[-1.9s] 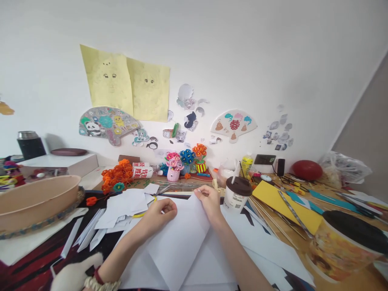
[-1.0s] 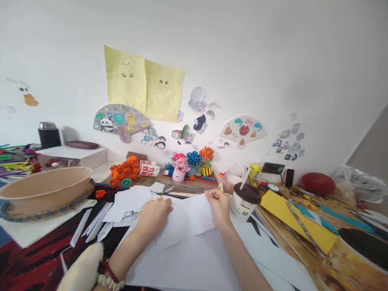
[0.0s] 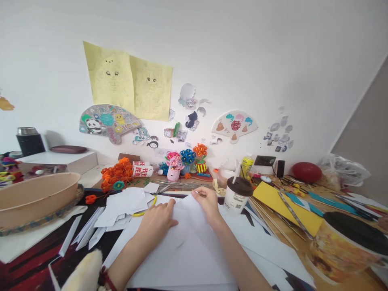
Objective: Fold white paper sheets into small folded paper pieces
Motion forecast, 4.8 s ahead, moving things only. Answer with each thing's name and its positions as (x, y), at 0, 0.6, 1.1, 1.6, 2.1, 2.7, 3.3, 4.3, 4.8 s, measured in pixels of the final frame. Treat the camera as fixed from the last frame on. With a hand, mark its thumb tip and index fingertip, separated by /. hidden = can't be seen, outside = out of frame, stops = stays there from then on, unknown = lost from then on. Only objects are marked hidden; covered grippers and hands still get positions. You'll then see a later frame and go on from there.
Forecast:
white paper sheet: (181, 230) (175, 224) (172, 209) (178, 197) (185, 182) (169, 221) (171, 251) (171, 248) (185, 220)
left hand: (173, 220)/(172, 210) (167, 207)/(169, 208) (162, 197)/(164, 190) (163, 187)/(164, 184) (165, 194)/(162, 195) (158, 204)/(158, 204) (172, 215)/(170, 223) (176, 211)/(176, 218) (162, 208)/(160, 214)
right hand: (191, 191)/(192, 194) (190, 195)/(193, 184) (194, 204)/(189, 180) (191, 193)/(186, 184) (191, 190)/(185, 192) (189, 201)/(187, 199) (181, 204)/(183, 208) (184, 203)/(186, 206) (202, 188)/(204, 193)

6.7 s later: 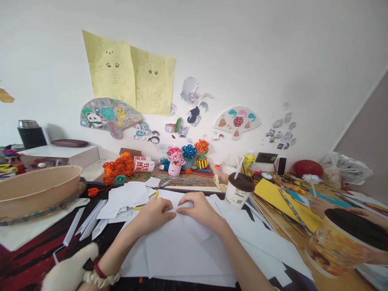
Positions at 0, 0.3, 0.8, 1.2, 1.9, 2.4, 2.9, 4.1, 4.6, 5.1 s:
white paper sheet: (180, 226) (181, 231) (180, 236) (179, 239) (179, 236) (181, 230) (183, 227) (180, 233) (181, 232) (185, 227)
left hand: (175, 213)/(169, 217) (175, 205)/(178, 206) (176, 205)/(177, 208) stops
right hand: (177, 211)/(177, 209) (179, 207)/(178, 207) (181, 208)/(181, 209) (180, 209)/(180, 211) (182, 206)/(182, 208) (187, 202)/(187, 204) (189, 201)/(189, 202) (183, 203)/(183, 205) (184, 204)/(184, 205) (189, 200)/(188, 201)

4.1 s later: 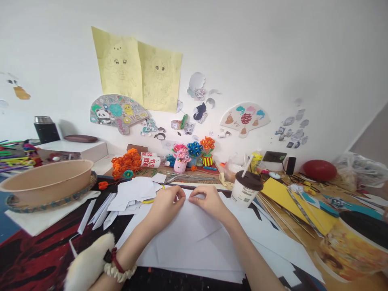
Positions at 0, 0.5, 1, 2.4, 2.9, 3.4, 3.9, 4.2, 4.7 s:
white paper sheet: (186, 227) (187, 227) (191, 222) (183, 233) (183, 235) (192, 213) (189, 208) (185, 211) (179, 229)
left hand: (182, 198)/(184, 202) (183, 199)/(183, 203) (184, 199)/(184, 203) (183, 203)/(184, 208) (180, 207)/(178, 213) (171, 200)/(169, 206) (167, 182)/(168, 183) (170, 189)/(171, 193) (184, 197)/(184, 198)
right hand: (189, 199)/(190, 201) (191, 199)/(191, 200) (195, 196)/(194, 197) (188, 202)/(187, 205) (189, 204)/(190, 206) (202, 191)/(203, 194) (198, 190)/(199, 192) (196, 193)/(197, 194) (188, 199)/(188, 202)

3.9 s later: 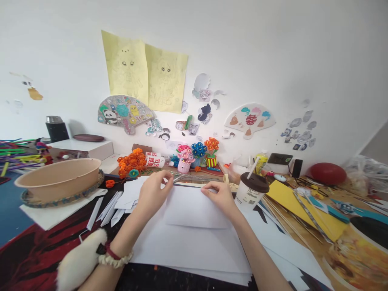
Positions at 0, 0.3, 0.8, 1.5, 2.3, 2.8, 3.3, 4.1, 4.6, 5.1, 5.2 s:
white paper sheet: (194, 208) (190, 211) (184, 228) (185, 229) (191, 223) (191, 225) (188, 230) (191, 225) (195, 217) (199, 212) (200, 211)
left hand: (173, 181)/(173, 183) (175, 188)/(176, 192) (189, 196)/(189, 198) (188, 198)/(190, 201) (189, 197)/(190, 200) (189, 197)/(189, 201) (190, 200)/(190, 202) (189, 199)/(191, 202) (188, 198)/(190, 201) (186, 195)/(187, 200) (186, 195)/(187, 199)
right hand: (203, 190)/(204, 192) (201, 193)/(201, 194) (193, 199)/(193, 201) (194, 199)/(194, 201) (202, 194)/(202, 196) (197, 196)/(197, 196) (190, 201)/(192, 203) (196, 198)/(197, 200) (202, 193)/(202, 196) (208, 189)/(208, 191) (209, 188)/(209, 190)

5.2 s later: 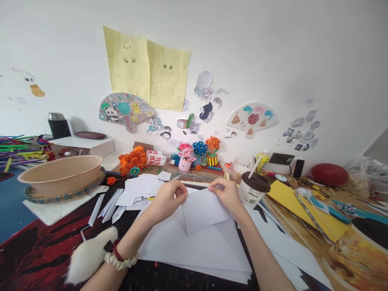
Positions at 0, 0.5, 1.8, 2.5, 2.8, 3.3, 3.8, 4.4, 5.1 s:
white paper sheet: (200, 209) (199, 198) (189, 204) (178, 183) (190, 183) (194, 176) (203, 184) (195, 193) (202, 182)
left hand: (186, 193)/(188, 197) (178, 193)/(179, 197) (166, 185)/(164, 189) (164, 171)/(160, 175) (170, 180)/(168, 183) (189, 189)/(192, 177) (199, 193)/(206, 187) (173, 172)/(177, 176) (185, 184)/(186, 175)
right hand: (210, 187)/(210, 189) (216, 182)/(216, 184) (213, 187)/(212, 189) (203, 186)/(195, 194) (208, 182)/(204, 183) (201, 185)/(201, 188) (200, 189)/(198, 189) (211, 180)/(205, 183) (211, 180)/(207, 172)

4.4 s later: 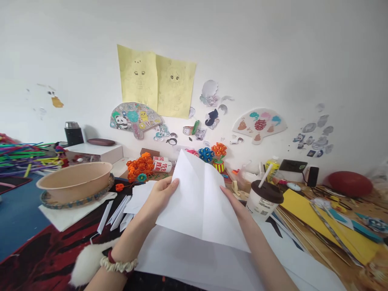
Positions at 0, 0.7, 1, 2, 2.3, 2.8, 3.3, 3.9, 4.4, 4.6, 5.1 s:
white paper sheet: (203, 202) (210, 190) (211, 189) (201, 201) (195, 234) (194, 245) (194, 247) (197, 224) (195, 224) (199, 224) (191, 208)
left hand: (181, 180)/(185, 184) (193, 193)/(193, 183) (205, 201)/(202, 190) (190, 188)/(191, 195) (190, 207)/(186, 218) (193, 214)/(194, 221) (193, 215)/(192, 222) (186, 209)/(187, 217) (180, 191)/(181, 198) (177, 188)/(178, 194) (165, 183)/(166, 187)
right hand: (219, 188)/(213, 191) (220, 189)/(215, 180) (219, 190)/(211, 182) (221, 186)/(212, 185) (217, 185)/(208, 186) (202, 212)/(199, 217) (201, 211)/(196, 218) (219, 201)/(214, 208) (203, 202)/(202, 205) (205, 202)/(205, 207) (217, 195)/(217, 199)

